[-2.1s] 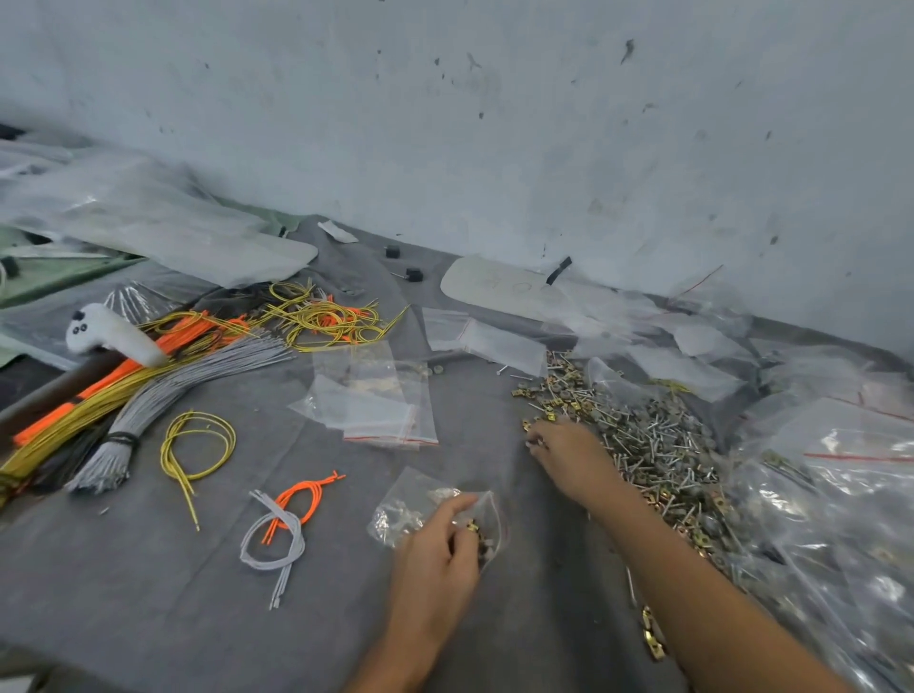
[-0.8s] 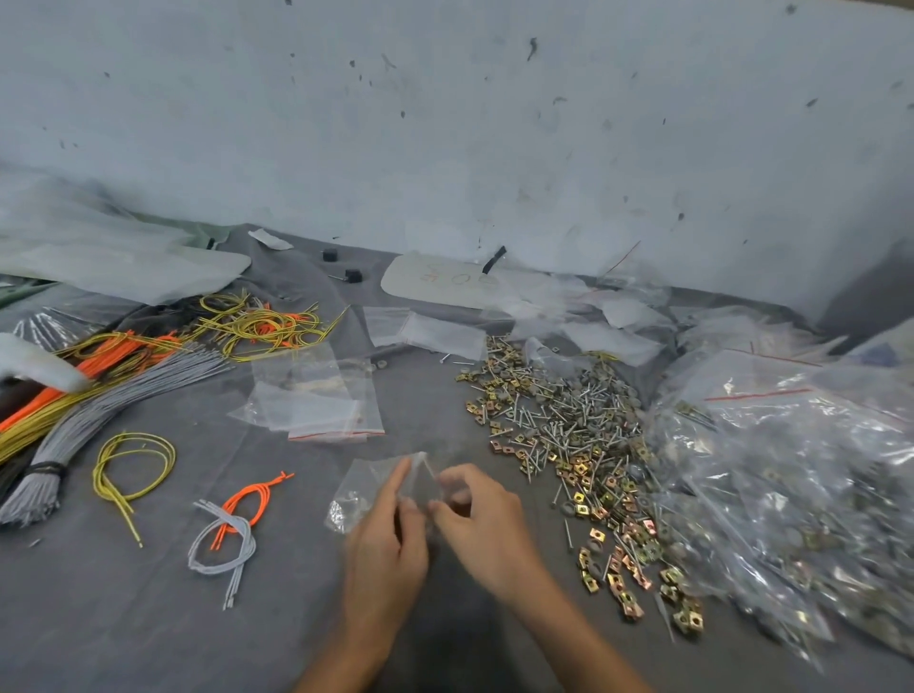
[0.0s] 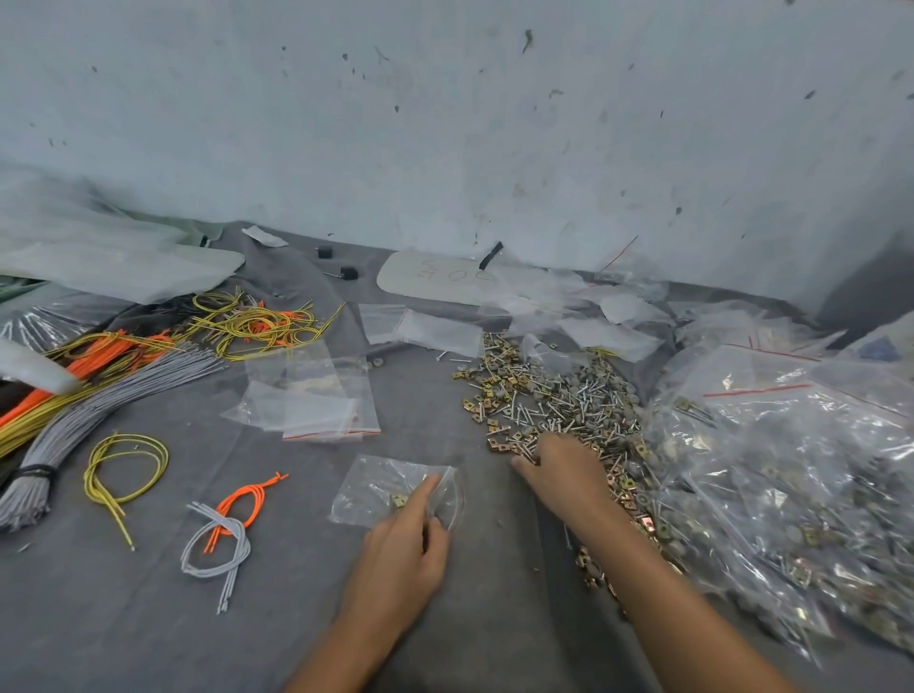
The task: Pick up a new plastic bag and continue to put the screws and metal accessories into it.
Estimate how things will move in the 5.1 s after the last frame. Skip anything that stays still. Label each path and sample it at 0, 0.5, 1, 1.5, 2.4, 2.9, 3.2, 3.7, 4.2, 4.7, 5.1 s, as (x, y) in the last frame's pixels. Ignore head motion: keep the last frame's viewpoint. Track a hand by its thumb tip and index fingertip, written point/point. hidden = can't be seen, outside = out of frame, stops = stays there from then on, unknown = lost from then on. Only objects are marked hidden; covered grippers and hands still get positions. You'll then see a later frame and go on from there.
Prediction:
silver screw: hidden hidden hidden (487, 487) (440, 508) hidden hidden hidden hidden hidden hidden
left hand: (437, 519)/(440, 466) (434, 516)/(436, 465) (431, 514)/(437, 466) (432, 515)/(436, 465) (435, 517)/(437, 467) (429, 514)/(440, 471) (427, 510)/(440, 473) (421, 504)/(431, 464) stops
right hand: (512, 454)/(541, 462) (541, 464)/(540, 468) (558, 476)/(546, 467) (500, 495)/(499, 501) (452, 509)/(464, 513) (534, 446)/(528, 444) (548, 469)/(543, 461) (467, 497)/(462, 502) (505, 466)/(495, 458) (534, 450)/(533, 448) (536, 455)/(535, 444)

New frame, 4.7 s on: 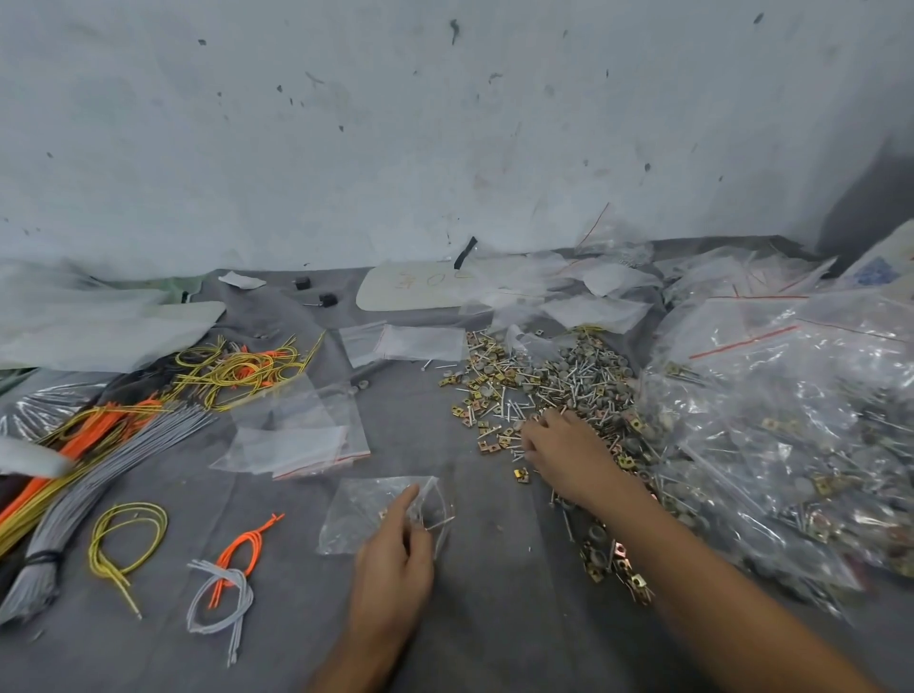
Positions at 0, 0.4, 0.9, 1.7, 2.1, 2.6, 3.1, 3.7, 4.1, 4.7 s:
left hand: (415, 523)/(417, 480) (415, 520)/(419, 479) (416, 521)/(421, 482) (410, 524)/(410, 477) (413, 523)/(412, 479) (424, 528)/(423, 482) (414, 522)/(415, 479) (423, 534)/(417, 499) (424, 534)/(412, 500) (458, 609)/(438, 580)
right hand: (528, 445)/(527, 443) (530, 450)/(529, 438) (530, 441)/(527, 431) (445, 510)/(441, 489) (436, 507)/(439, 501) (437, 514)/(437, 509) (527, 441)/(532, 444) (450, 532)/(442, 530) (430, 515)/(441, 496) (463, 514)/(453, 504)

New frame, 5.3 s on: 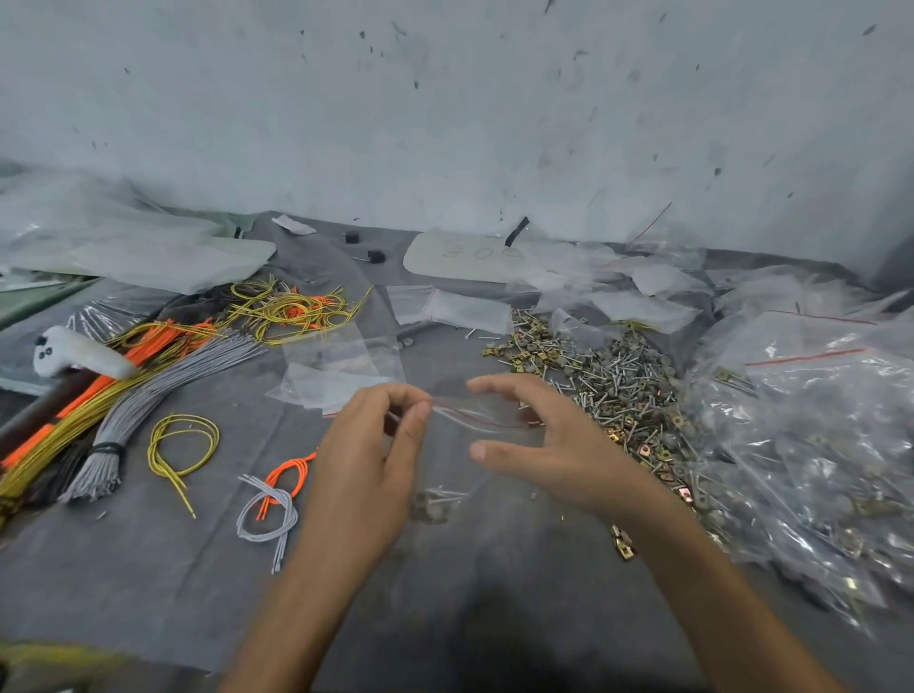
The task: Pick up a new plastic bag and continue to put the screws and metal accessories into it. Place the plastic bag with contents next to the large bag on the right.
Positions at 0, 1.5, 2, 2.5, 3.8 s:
small clear zip bag with screws and clips: (450, 460) (665, 574) hidden hidden hidden
small clear zip bag: (328, 387) (328, 387) (328, 387) (334, 387) (445, 466)
left hand: (419, 409)/(427, 414) (639, 513)/(642, 511) (490, 498)/(497, 476) (398, 413)/(398, 389) (485, 506)/(495, 500)
right hand: (473, 452)/(463, 395) (681, 571)/(671, 567) unknown

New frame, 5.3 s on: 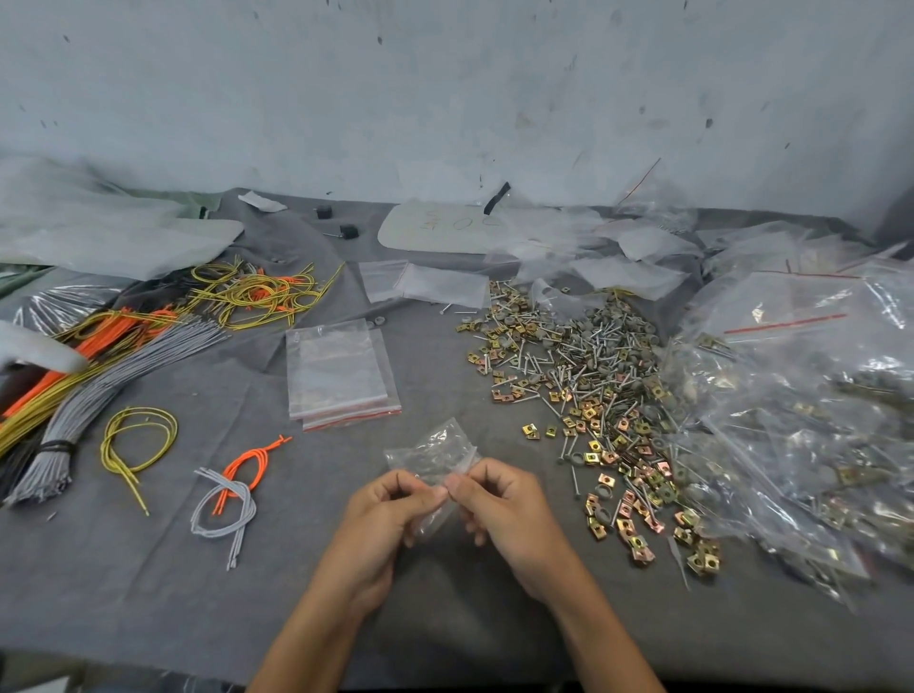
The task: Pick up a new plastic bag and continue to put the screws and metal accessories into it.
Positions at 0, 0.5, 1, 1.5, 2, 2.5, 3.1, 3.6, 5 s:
small clear zip bag: (433, 464) (463, 459) (397, 451) (363, 445) (389, 427) (385, 434) stops
brass square clip: hidden hidden hidden hidden hidden (493, 445) (460, 457) hidden hidden
left hand: (447, 494)/(424, 502) (439, 489)/(436, 474) (426, 499)/(444, 472) (379, 476)/(389, 461) (418, 462)/(431, 441) (431, 470)/(438, 430) (428, 470)/(435, 428) (422, 461)/(432, 420) (425, 456)/(434, 410)
right hand: (446, 478)/(459, 502) (453, 481)/(473, 493) (426, 500)/(419, 496) (396, 518)/(378, 514) (522, 418)/(526, 420) (487, 456)/(480, 436) (460, 461)/(462, 457) (436, 447)/(433, 453) (455, 456)/(457, 454)

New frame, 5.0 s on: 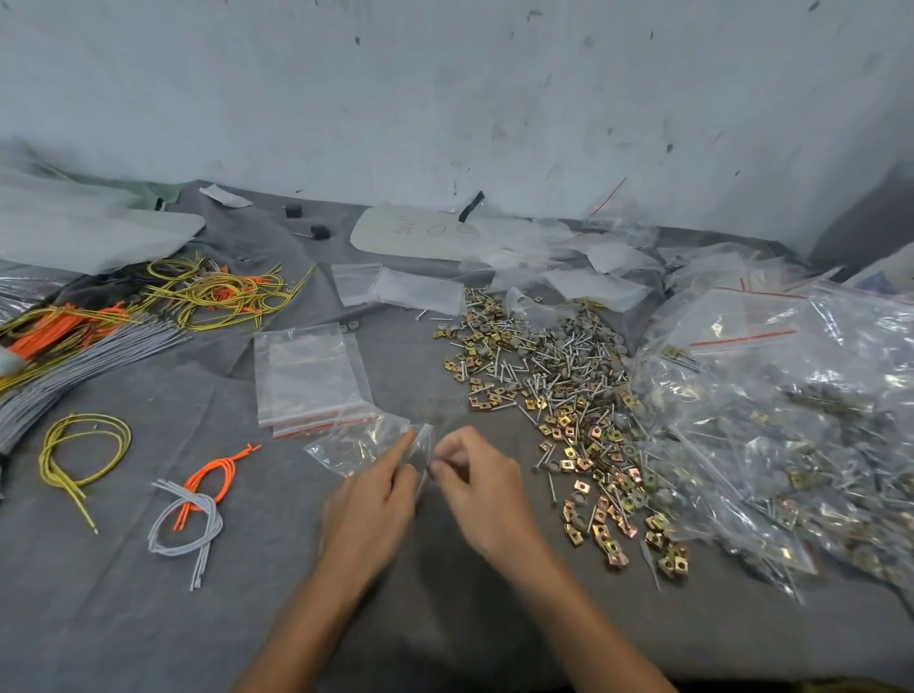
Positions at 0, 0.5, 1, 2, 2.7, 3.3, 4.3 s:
right hand: (435, 464)/(437, 462) (476, 401)/(465, 390) (494, 396)/(475, 381) (515, 430)/(508, 428) (464, 443)/(462, 451) (410, 458)/(407, 450) (500, 394)/(499, 399)

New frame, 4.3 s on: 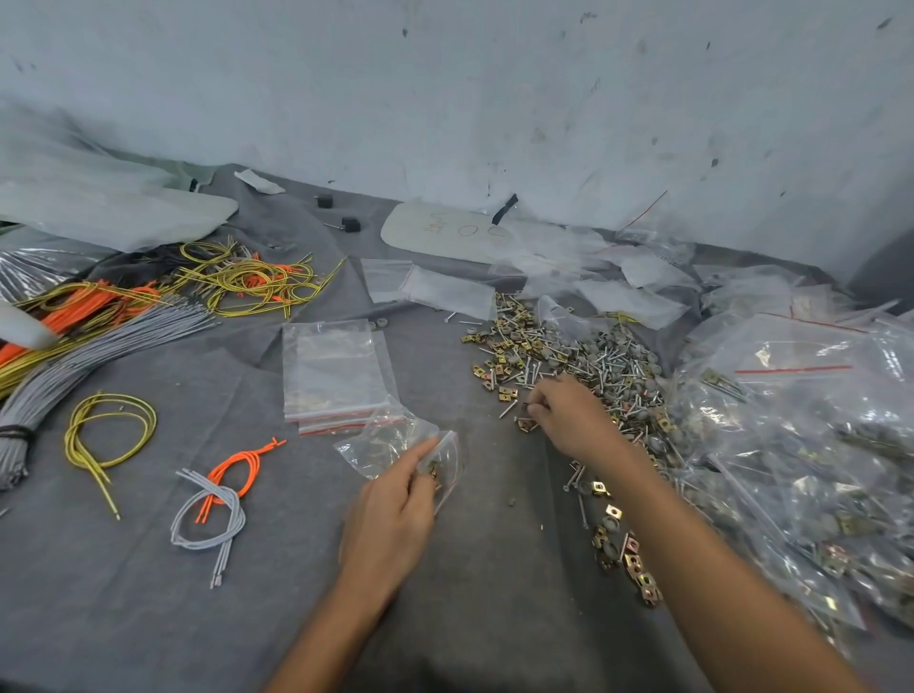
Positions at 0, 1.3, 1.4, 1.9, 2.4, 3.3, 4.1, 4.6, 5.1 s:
small clear zip bag: (397, 450) (405, 454) (405, 452) (406, 448) (400, 439) (429, 424) (425, 434) stops
silver screw: hidden hidden hidden hidden (487, 437) (467, 458) hidden hidden hidden
left hand: (421, 477)/(440, 429) (425, 483)/(428, 453) (425, 483)/(428, 452) (426, 482)/(429, 451) (435, 464)/(444, 438) (445, 456)/(458, 423) (453, 461)/(471, 433) stops
right hand: (531, 406)/(529, 411) (535, 361)/(550, 372) (534, 367)/(545, 379) (535, 367)/(541, 374) (490, 443)/(482, 432) (474, 459)/(482, 454) (520, 474)/(515, 469) (570, 472)/(563, 466) (538, 448)/(550, 441)

